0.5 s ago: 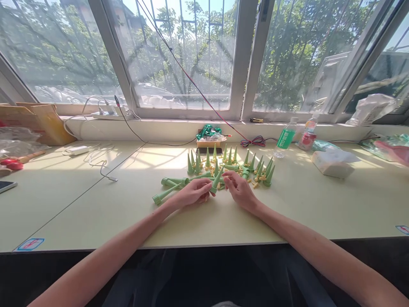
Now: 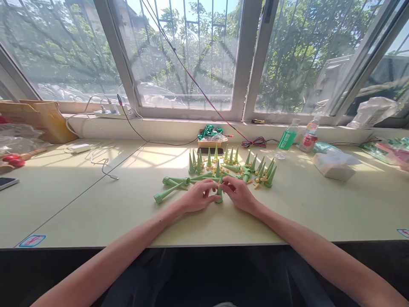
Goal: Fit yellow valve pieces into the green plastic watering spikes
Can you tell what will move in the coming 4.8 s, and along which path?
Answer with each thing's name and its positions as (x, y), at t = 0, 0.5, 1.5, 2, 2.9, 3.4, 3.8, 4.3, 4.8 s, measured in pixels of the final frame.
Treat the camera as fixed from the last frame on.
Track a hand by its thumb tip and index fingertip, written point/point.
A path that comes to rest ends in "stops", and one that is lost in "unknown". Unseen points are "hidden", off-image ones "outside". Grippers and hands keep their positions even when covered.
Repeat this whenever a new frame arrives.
green plastic watering spike: (219, 194) (215, 191) (212, 190) (213, 189) (209, 183) (207, 180) (208, 180) (210, 186) (208, 190)
small yellow valve piece: hidden hidden hidden (217, 161) (222, 172) (215, 176) (216, 178) (215, 182) (213, 187)
left hand: (220, 197)/(221, 194) (215, 196)/(210, 198) (212, 195)/(207, 198) (213, 195)/(209, 198) (214, 187)/(211, 190) (211, 177)/(208, 184) (211, 180)/(208, 186) (211, 185)/(206, 191) (217, 193)/(212, 190)
right hand: (220, 185)/(224, 189) (224, 182)/(227, 188) (227, 161)/(224, 162) (224, 168)/(219, 167) (226, 174)/(221, 172) (219, 179)/(215, 180) (220, 180)/(216, 182) (219, 183)/(215, 185) (217, 185)/(213, 187)

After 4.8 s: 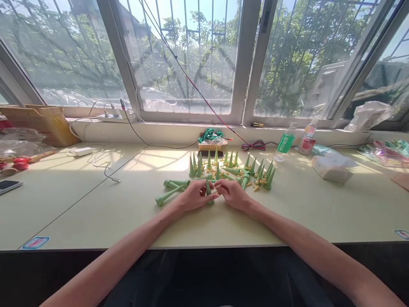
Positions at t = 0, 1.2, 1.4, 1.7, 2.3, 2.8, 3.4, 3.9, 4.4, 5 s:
green plastic watering spike: (209, 192) (209, 190) (209, 189) (210, 189) (215, 183) (217, 193) (214, 190) (216, 182) stops
small yellow valve piece: (214, 189) (214, 188) (214, 189) (214, 189) (221, 179) (219, 182) (219, 183) (221, 177) (220, 182) (220, 183)
left hand: (218, 195)/(213, 192) (214, 188)/(212, 190) (216, 191)/(214, 192) (213, 194)/(216, 193) (213, 180)/(206, 191) (214, 184)/(209, 195) (216, 188)/(211, 184) (210, 177)/(213, 197) (213, 184)/(214, 192) (214, 191)/(215, 183)
right hand: (218, 187)/(214, 189) (216, 189)/(218, 195) (217, 190)/(220, 196) (217, 189)/(220, 195) (221, 180)/(222, 184) (220, 181)/(221, 185) (219, 181)/(222, 188) (223, 177)/(225, 183) (221, 180)/(223, 185) (219, 180)/(223, 187)

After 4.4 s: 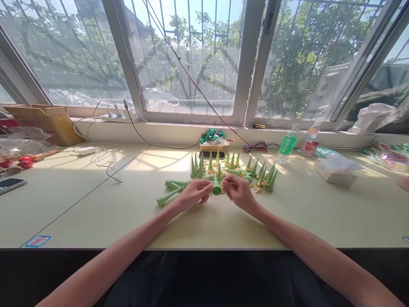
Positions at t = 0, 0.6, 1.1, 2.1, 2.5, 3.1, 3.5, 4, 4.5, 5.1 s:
green plastic watering spike: (217, 188) (216, 185) (218, 182) (217, 190) (216, 183) (218, 179) (215, 183) (216, 188) (216, 188) (217, 183)
left hand: (214, 185)/(215, 193) (216, 192)/(216, 184) (213, 179)/(212, 198) (218, 193)/(212, 192) (217, 188)/(215, 185) (209, 174)/(213, 195) (212, 178)/(217, 199) (219, 196)/(216, 199) (219, 197)/(216, 193) (215, 181)/(212, 202)
right hand: (222, 181)/(224, 187) (221, 181)/(224, 189) (225, 178)/(227, 185) (222, 181)/(225, 190) (223, 180)/(223, 187) (226, 177)/(227, 187) (223, 182)/(223, 191) (221, 185)/(228, 196) (221, 185)/(227, 196) (223, 180)/(228, 191)

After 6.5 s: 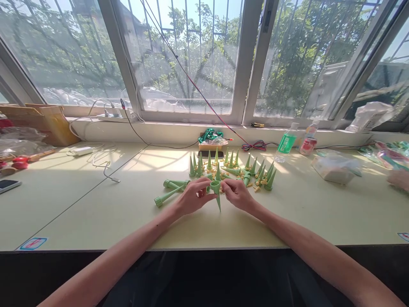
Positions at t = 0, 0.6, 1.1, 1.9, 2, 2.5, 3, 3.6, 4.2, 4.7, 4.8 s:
green plastic watering spike: (217, 192) (216, 189) (218, 183) (215, 186) (215, 186) (219, 179) (216, 185) (218, 192) (215, 186) (219, 179) (218, 181)
small yellow valve piece: (220, 184) (221, 185) (224, 180) (220, 185) (220, 185) (224, 178) (221, 181) (220, 182) (221, 183) (225, 177) (224, 178)
left hand: (218, 195)/(217, 191) (214, 193)/(221, 185) (214, 184)/(213, 196) (217, 195)/(219, 188) (217, 194)/(220, 187) (215, 184)/(213, 184) (214, 181)/(217, 200) (217, 188)/(208, 199) (216, 190)/(220, 179) (215, 182)/(217, 193) (213, 178)/(219, 198)

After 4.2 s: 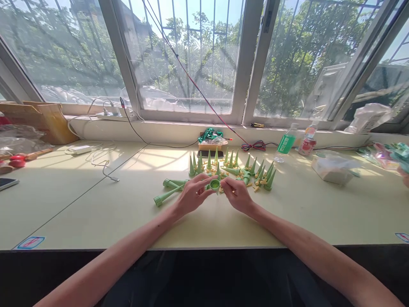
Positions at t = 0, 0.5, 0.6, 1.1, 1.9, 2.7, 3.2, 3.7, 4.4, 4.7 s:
left hand: (215, 190)/(219, 179) (215, 182)/(216, 193) (213, 178)/(219, 198) (212, 178)/(220, 197) (217, 194)/(217, 190) (216, 192)/(219, 184) (211, 176)/(215, 194) (213, 181)/(217, 195) stops
right hand: (221, 182)/(227, 193) (226, 177)/(227, 187) (224, 178)/(225, 187) (221, 182)/(222, 188) (220, 184)/(223, 191) (220, 182)/(223, 186) (224, 178)/(226, 180) (220, 183)/(221, 187) stops

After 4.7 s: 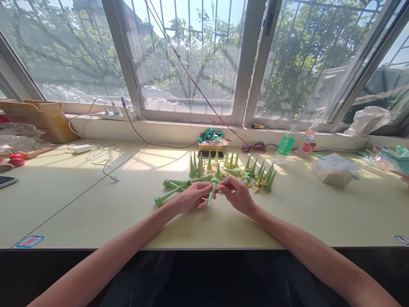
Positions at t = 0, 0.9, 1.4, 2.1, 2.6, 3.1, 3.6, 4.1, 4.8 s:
green plastic watering spike: (213, 189) (215, 189) (216, 187) (220, 179) (217, 188) (216, 188) (218, 179) (216, 185) (216, 192)
small yellow valve piece: (218, 185) (220, 183) (221, 183) (226, 177) (221, 184) (220, 188) (223, 180) (220, 185) (221, 185)
left hand: (215, 185)/(216, 196) (219, 194)/(214, 189) (218, 193)/(217, 189) (216, 185)/(212, 189) (214, 184)/(216, 200) (219, 197)/(218, 196) (216, 184)/(211, 191) (215, 182)/(216, 201) (219, 193)/(213, 193)
right hand: (218, 186)/(221, 189) (221, 181)/(227, 190) (219, 181)/(225, 191) (226, 175)/(230, 188) (221, 183)/(226, 193) (220, 184)/(229, 197) (224, 177)/(228, 190) (221, 183)/(225, 193) (221, 181)/(227, 195)

